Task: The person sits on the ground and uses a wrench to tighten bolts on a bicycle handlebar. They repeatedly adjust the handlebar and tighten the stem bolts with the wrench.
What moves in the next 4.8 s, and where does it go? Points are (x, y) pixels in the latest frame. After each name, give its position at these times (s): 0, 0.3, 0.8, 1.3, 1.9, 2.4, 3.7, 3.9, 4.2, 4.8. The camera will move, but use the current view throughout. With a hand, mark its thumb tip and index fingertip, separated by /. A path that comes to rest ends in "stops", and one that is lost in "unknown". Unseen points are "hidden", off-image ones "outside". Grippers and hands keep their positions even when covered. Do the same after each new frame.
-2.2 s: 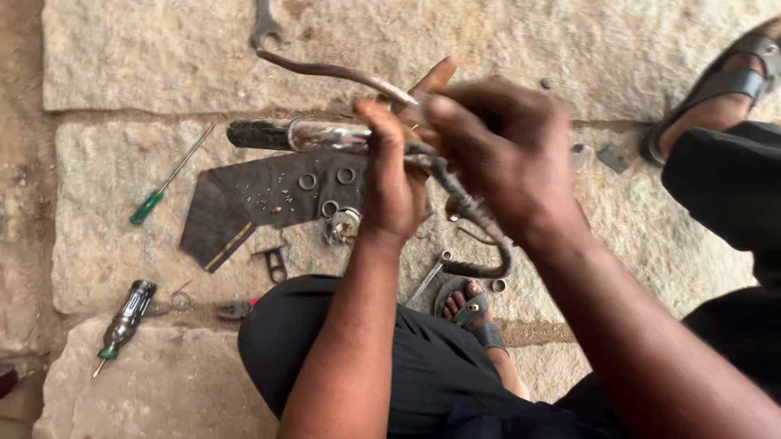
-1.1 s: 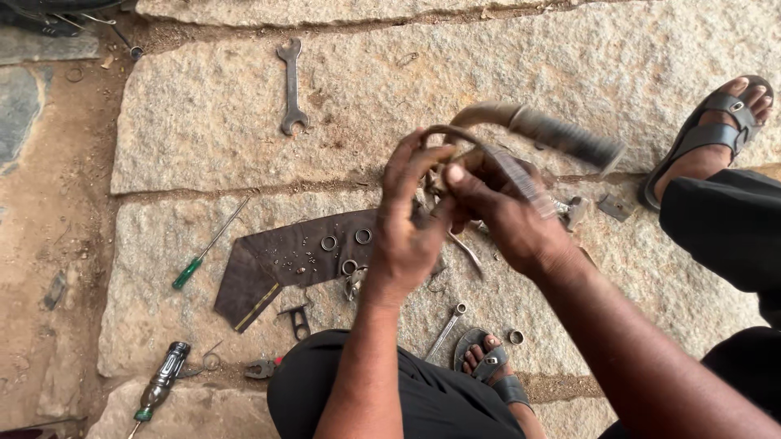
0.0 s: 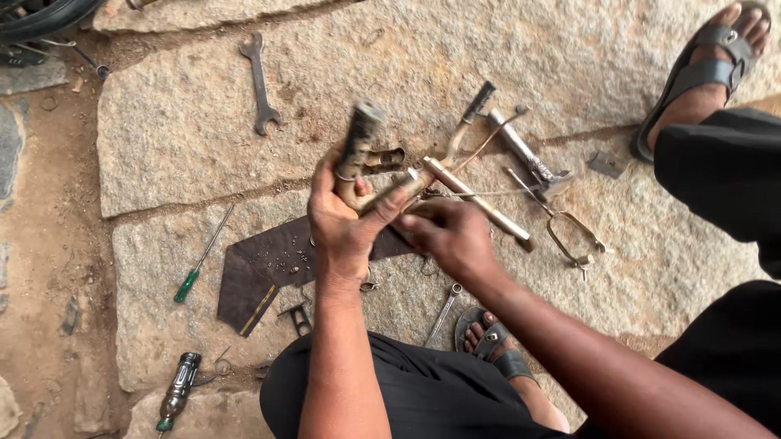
chrome bicycle handlebar with stem and brake levers: (425, 178) (427, 174) (416, 176) (409, 174) (417, 182) (366, 184) (348, 209) (494, 186) (414, 194) (417, 180)
left hand: (400, 198)/(353, 143) (397, 196)/(357, 156) (368, 174)/(337, 155) (332, 159)/(318, 161) (312, 164)/(316, 172) (482, 131)/(466, 137) (502, 134)/(511, 145) (400, 141)/(420, 147) (301, 164)/(330, 184) (313, 161)/(340, 166)
right hand: (404, 223)/(403, 220) (387, 220)/(389, 219) (394, 228)/(386, 212) (386, 233)/(379, 217) (409, 230)/(408, 226) (316, 236)/(313, 221) (351, 258)/(348, 249) (487, 236)/(479, 228) (398, 226)/(399, 220) (390, 215)/(385, 203)

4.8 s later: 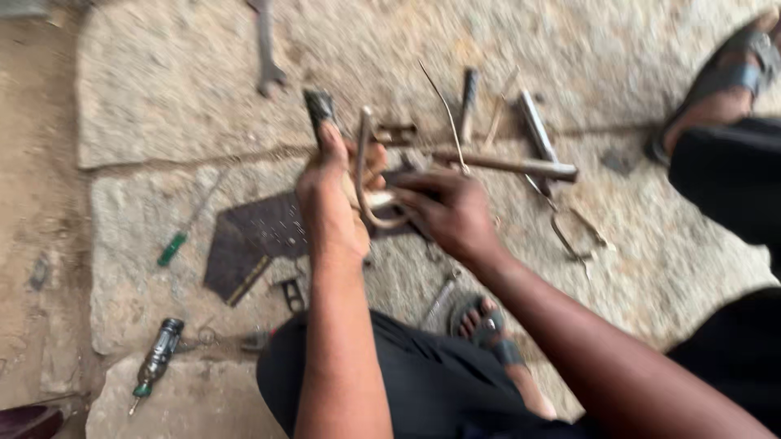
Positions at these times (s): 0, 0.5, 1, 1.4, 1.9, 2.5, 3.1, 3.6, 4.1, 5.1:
chrome bicycle handlebar with stem and brake levers: (430, 168) (428, 171) (433, 159) (431, 156) (425, 153) (429, 125) (441, 127) (432, 123) stops
small folded piece of sandpaper: hidden hidden hidden hidden hidden hidden hidden hidden (407, 196) (447, 187)
left hand: (324, 140)/(350, 148) (328, 146)/(359, 146) (326, 142)/(359, 136) (322, 139)/(350, 148) (294, 143)/(326, 165) (300, 159)/(340, 172) (303, 167)/(343, 182) (310, 164)/(351, 178) stops
right hand: (398, 203)/(393, 190) (385, 199)/(383, 190) (376, 195)/(381, 198) (398, 196)/(396, 182) (414, 221)/(412, 222) (466, 172)/(468, 167) (446, 186)/(444, 180) (434, 182)/(435, 182) (433, 194)/(434, 191) (441, 190)/(442, 195)

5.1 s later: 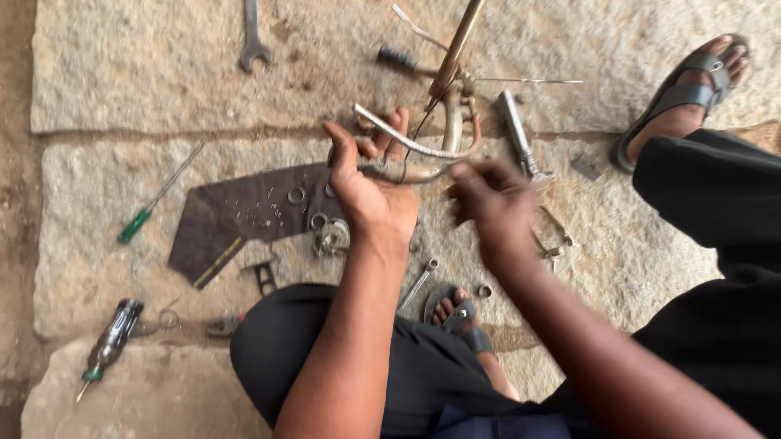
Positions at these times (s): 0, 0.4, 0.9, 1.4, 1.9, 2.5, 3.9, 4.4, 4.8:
chrome bicycle handlebar with stem and brake levers: (451, 105) (444, 120) (442, 122) (432, 130) (434, 121) (441, 118) (429, 105) (427, 99) (432, 83)
small folded piece of sandpaper: (456, 173) hidden hidden hidden hidden hidden hidden (414, 173) (414, 165)
left hand: (322, 135)/(360, 154) (341, 136)/(373, 160) (325, 125)/(354, 150) (346, 108)/(368, 122) (324, 105)/(345, 138) (325, 110)/(349, 136) (313, 129)/(347, 149) (307, 126)/(347, 145) (303, 126)/(345, 140)
right hand: (450, 175)/(450, 181) (451, 188)/(448, 191) (466, 195)/(460, 194) (432, 186)/(430, 185) (413, 178)/(410, 176) (410, 164)/(408, 171) (428, 169)/(423, 172) (424, 173)/(425, 174) (414, 176)/(416, 177)

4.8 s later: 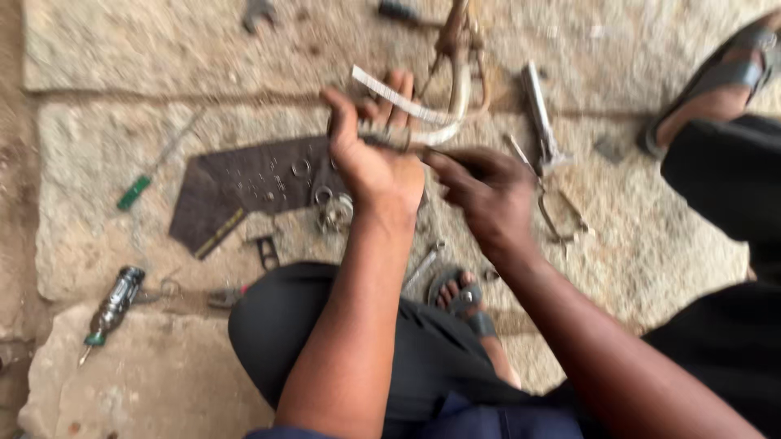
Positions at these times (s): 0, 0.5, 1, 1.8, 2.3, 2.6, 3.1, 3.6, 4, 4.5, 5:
chrome bicycle handlebar with stem and brake levers: (460, 61) (465, 63) (453, 81) (448, 91) (440, 107) (446, 111) (454, 102) (441, 101) (422, 92) (465, 105) (475, 54)
small folded piece of sandpaper: (433, 151) hidden hidden (416, 159) (450, 124) (480, 115) (531, 99) (447, 121) (338, 118) (474, 50) (505, 85)
left hand: (316, 102)/(361, 119) (318, 101)/(363, 118) (317, 101)/(362, 121) (215, 128)/(281, 154) (217, 146)/(276, 168) (218, 144)/(275, 167) (215, 146)/(270, 164) (212, 149)/(267, 148) (216, 147)/(273, 153) (406, 141)/(348, 110) (436, 149)/(381, 172)
right hand: (433, 164)/(434, 164) (443, 143)/(443, 144) (455, 144)/(451, 152) (448, 185)/(445, 151) (437, 153)/(432, 144) (413, 178)/(408, 161) (484, 140)/(466, 136) (449, 116)/(439, 99) (387, 136)/(378, 89) (477, 67)/(484, 52) (524, 88)/(544, 34)

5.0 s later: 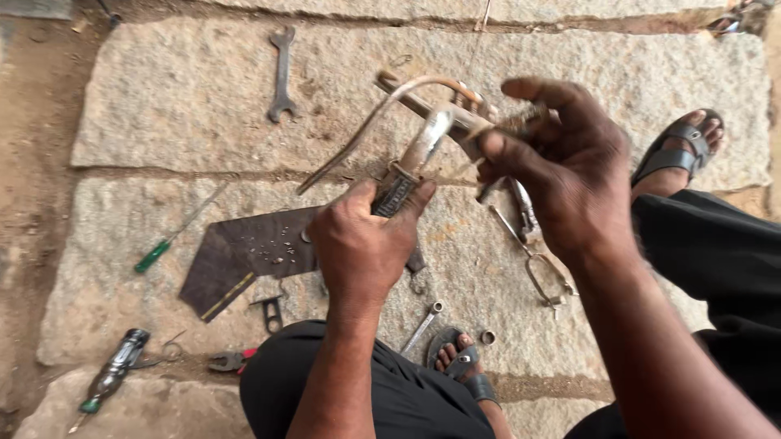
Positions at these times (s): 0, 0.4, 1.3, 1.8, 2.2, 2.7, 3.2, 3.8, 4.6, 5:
chrome bicycle handlebar with stem and brake levers: (458, 119) (450, 144) (443, 141) (458, 127) (456, 125) (448, 125) (474, 112) (465, 113) (460, 132) (458, 137)
small folded piece of sandpaper: (481, 140) (476, 126) (457, 151) (472, 137) (450, 158) (448, 153) (424, 168) (475, 122) (477, 122) (486, 132)
left hand: (430, 191)/(384, 212) (431, 192)/(396, 223) (424, 186)/(409, 206) (424, 181)/(403, 207) (425, 179)/(405, 198) (423, 177)/(403, 195) (420, 173)/(391, 185) (390, 190)/(365, 214) (380, 194)/(353, 219) (378, 196)/(356, 203)
right hand: (494, 142)/(506, 107) (455, 137)/(471, 87) (452, 117)/(454, 49) (460, 138)/(490, 74) (452, 144)/(480, 92) (457, 143)/(468, 104) (460, 143)/(467, 129) (485, 127)/(489, 125) (495, 127)/(493, 126) (488, 129)/(485, 134)

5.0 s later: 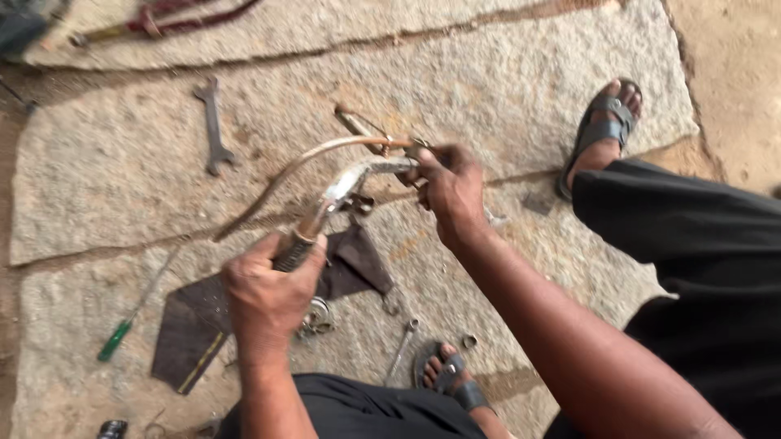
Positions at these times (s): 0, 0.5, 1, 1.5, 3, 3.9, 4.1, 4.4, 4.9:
chrome bicycle handlebar with stem and brake levers: (388, 162) (419, 182) (401, 185) (380, 223) (373, 230) (380, 237) (377, 238) (368, 229) (375, 229)
small folded piece of sandpaper: (417, 151) (498, 155) (469, 177) (454, 175) (382, 217) (386, 219) (387, 219) (377, 219) (383, 210)
left hand: (314, 236)/(294, 246) (309, 236)/(286, 244) (351, 199)/(304, 178) (329, 186)/(335, 194) (366, 188)/(366, 205) (355, 178)/(369, 206) (346, 177)/(362, 208) (345, 180)/(359, 211) (347, 174)/(357, 203)
right hand: (419, 149)/(417, 153) (489, 150)/(486, 152) (467, 175)/(468, 178) (458, 182)/(452, 182) (392, 218)/(388, 219) (391, 215)/(393, 214) (392, 224)/(391, 223) (387, 231)/(387, 225) (396, 226)/(400, 226)

